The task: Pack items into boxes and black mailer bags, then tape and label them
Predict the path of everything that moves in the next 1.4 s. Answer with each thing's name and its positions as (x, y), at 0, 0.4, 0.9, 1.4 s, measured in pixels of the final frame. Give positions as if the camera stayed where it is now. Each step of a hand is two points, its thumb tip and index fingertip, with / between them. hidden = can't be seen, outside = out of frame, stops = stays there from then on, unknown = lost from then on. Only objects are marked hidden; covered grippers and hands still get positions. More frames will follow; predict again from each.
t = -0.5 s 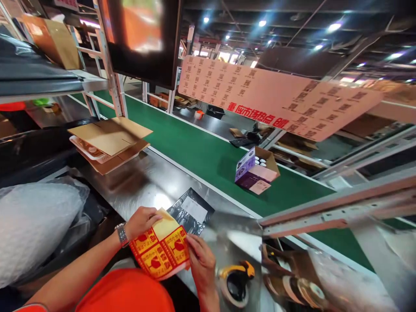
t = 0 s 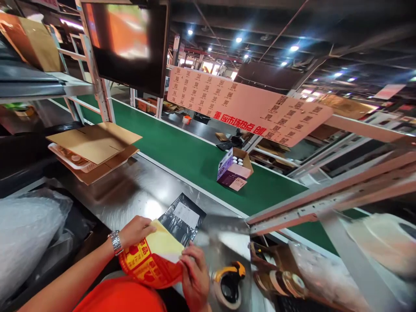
yellow sheet of red fragile stickers: (153, 257) (134, 236) (118, 214) (119, 201)
single red and yellow fragile sticker: (173, 270) (177, 248) (180, 235) (178, 236)
left hand: (157, 228)/(149, 237) (138, 205)/(132, 212) (122, 191)/(121, 197) (125, 183)/(124, 189)

